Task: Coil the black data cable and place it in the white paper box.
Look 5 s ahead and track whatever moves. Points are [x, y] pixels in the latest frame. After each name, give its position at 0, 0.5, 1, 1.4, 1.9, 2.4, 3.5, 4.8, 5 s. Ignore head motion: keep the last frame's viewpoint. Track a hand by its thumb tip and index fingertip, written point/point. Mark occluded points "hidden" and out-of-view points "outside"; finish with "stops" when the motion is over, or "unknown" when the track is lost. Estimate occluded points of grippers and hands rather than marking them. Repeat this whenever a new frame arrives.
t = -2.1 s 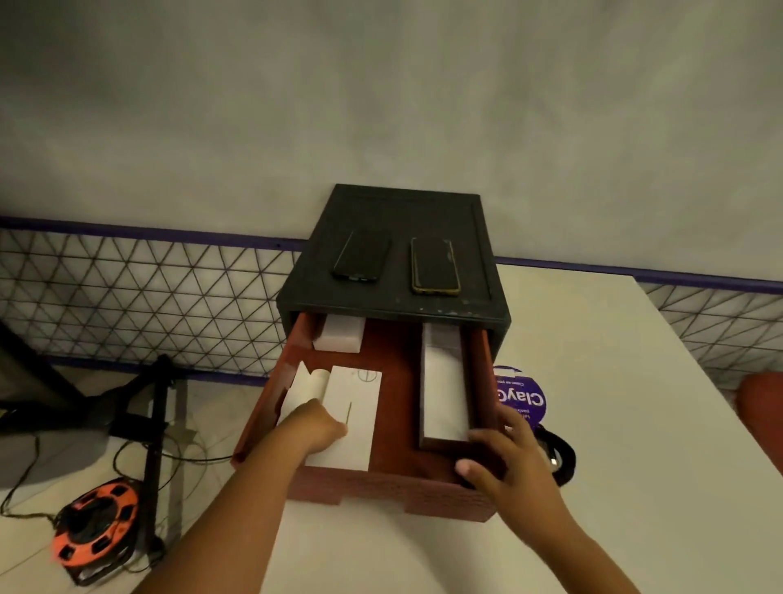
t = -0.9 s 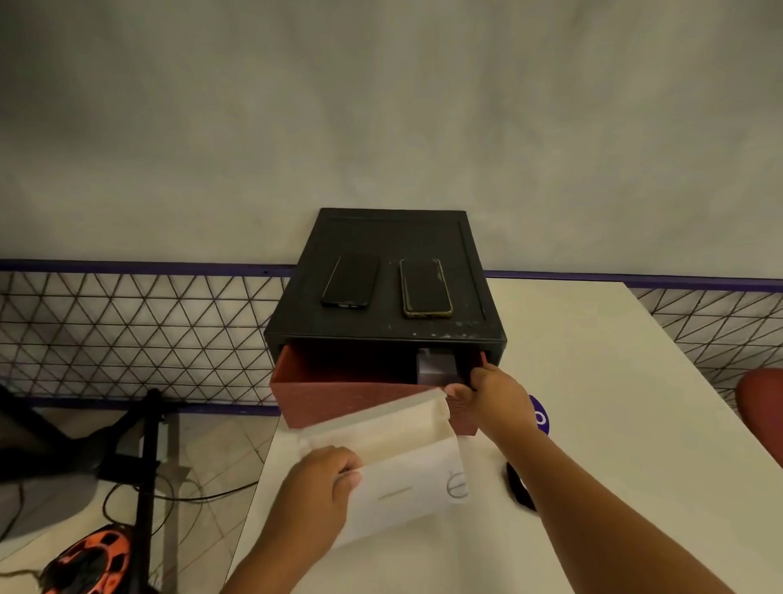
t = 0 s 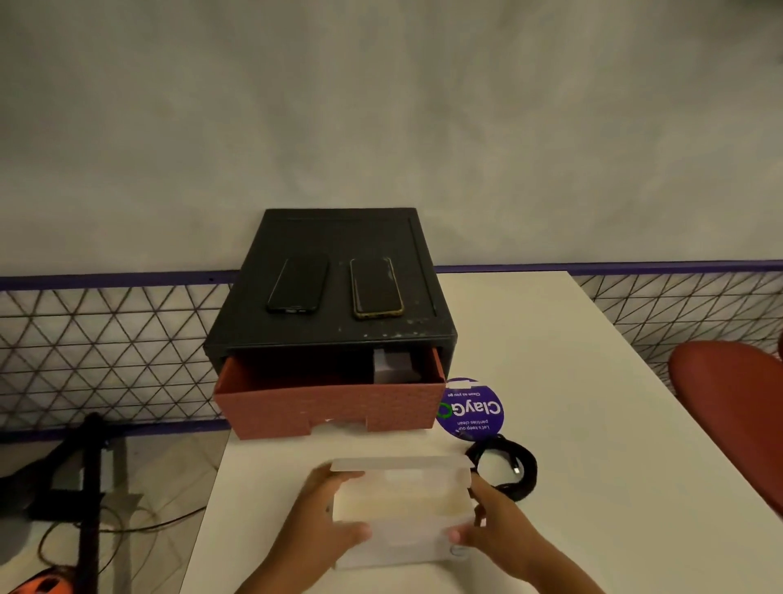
white paper box with flap lid: [401, 511] [398, 496] [399, 487] [399, 485] [405, 502] [414, 533] [409, 533] [402, 521] [403, 522]
coiled black data cable: [504, 468] [495, 468] [506, 483] [520, 527] [422, 562] [398, 526] [397, 510] [388, 490] [389, 488]
left hand: [377, 534]/[375, 480] [356, 520]/[362, 469] [359, 517]/[361, 464] [359, 510]/[360, 456] [385, 528]/[385, 475] [384, 544]/[388, 491] [369, 514]/[375, 489] [357, 521]/[331, 457] [360, 518]/[350, 464]
right hand: [444, 537]/[442, 482] [483, 440]/[474, 413] [504, 455]/[489, 448] [501, 492]/[473, 475] [425, 504]/[410, 502] [414, 496]/[414, 483] [425, 490]/[415, 475] [436, 513]/[436, 487] [436, 511]/[438, 480]

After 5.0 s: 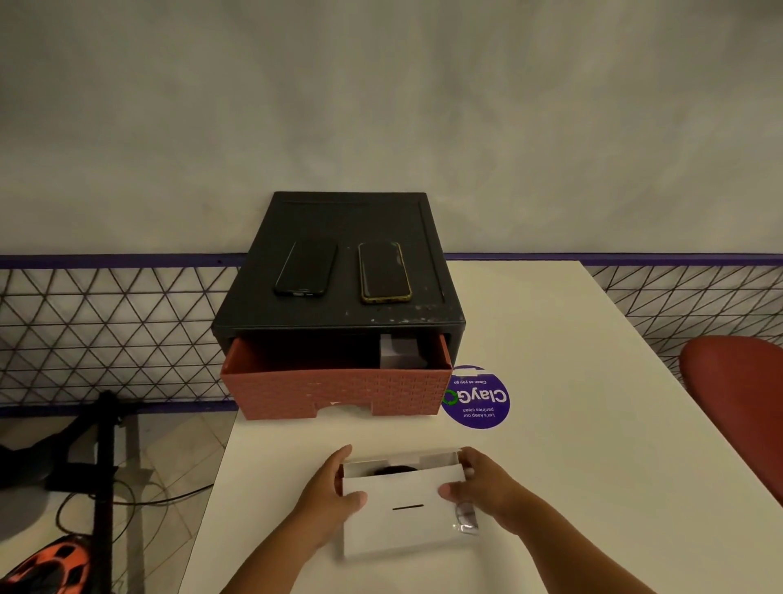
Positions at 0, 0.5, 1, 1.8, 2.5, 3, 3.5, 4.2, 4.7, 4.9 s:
white paper box with flap lid: [406, 505] [406, 506] [406, 508] [407, 524] [465, 516] [510, 465] [505, 444] [504, 441] [503, 445] [501, 447]
left hand: [364, 500]/[354, 447] [400, 529]/[377, 449] [407, 563]/[394, 463] [409, 531]/[389, 490] [457, 558]/[451, 463] [501, 526]/[505, 424] [501, 454]/[498, 420] [459, 453]/[454, 436] [385, 449]/[391, 436] [362, 432]/[368, 423]
right hand: [439, 495]/[442, 466] [432, 494]/[424, 450] [412, 490]/[418, 443] [426, 573]/[423, 474] [470, 541]/[445, 438] [475, 515]/[516, 398] [464, 477]/[514, 416] [487, 462]/[530, 416] [482, 463]/[530, 420] [475, 456]/[529, 415]

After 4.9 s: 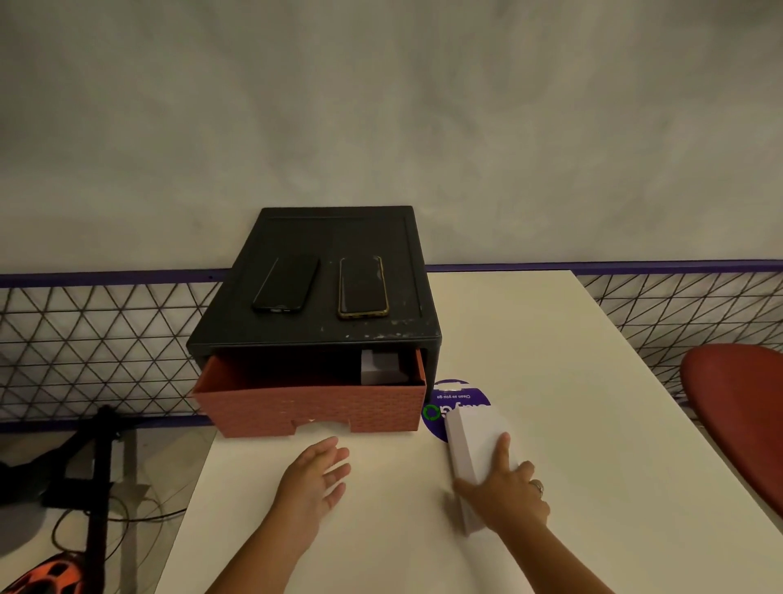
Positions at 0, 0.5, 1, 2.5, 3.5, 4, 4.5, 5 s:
white paper box with flap lid: [477, 465] [475, 481] [475, 481] [486, 477] [402, 401] [302, 412] [260, 463] [226, 459]
red plastic drawer: [311, 397] [311, 397] [312, 412] [290, 523] [274, 527] [274, 527] [292, 502] [282, 495]
left hand: [335, 450]/[343, 441] [273, 404]/[305, 417] [266, 432]/[310, 419] [449, 541]/[447, 537] [427, 459]/[429, 410] [305, 428]/[290, 397] [221, 534]/[156, 443] [200, 572]/[160, 441]
right hand: [453, 474]/[509, 431] [405, 345]/[415, 314] [388, 336]/[394, 314] [467, 517]/[502, 448] [387, 484]/[478, 365] [316, 414]/[337, 369] [259, 460]/[285, 465] [250, 468]/[273, 442]

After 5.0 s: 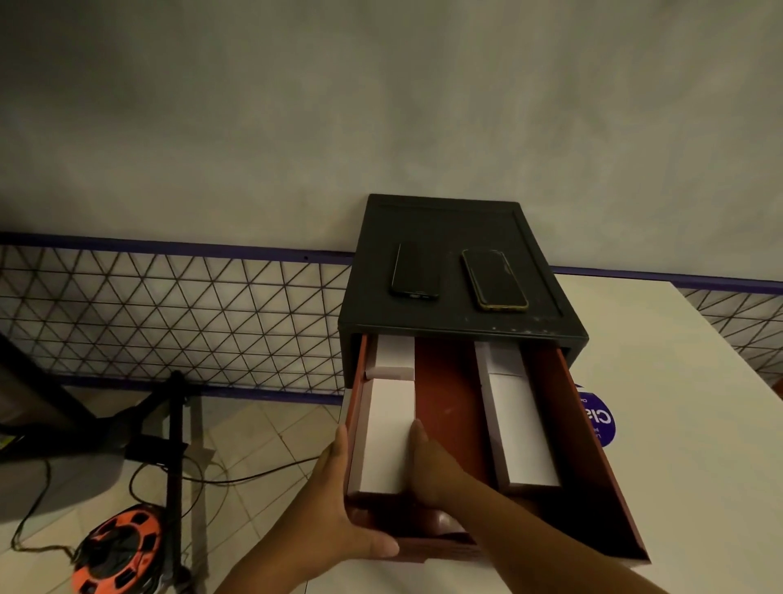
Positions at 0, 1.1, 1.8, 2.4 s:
white paper box with flap lid: [384, 436] [400, 417] [400, 417] hidden
red plastic drawer: [471, 478] [465, 479] [462, 414] [456, 369]
left hand: [405, 541]/[336, 412] [416, 555]/[339, 405] [410, 424]/[359, 337] [397, 352]/[377, 312]
right hand: [400, 446]/[411, 424] [546, 566]/[605, 446] [511, 432]/[554, 353] [515, 388]/[527, 340]

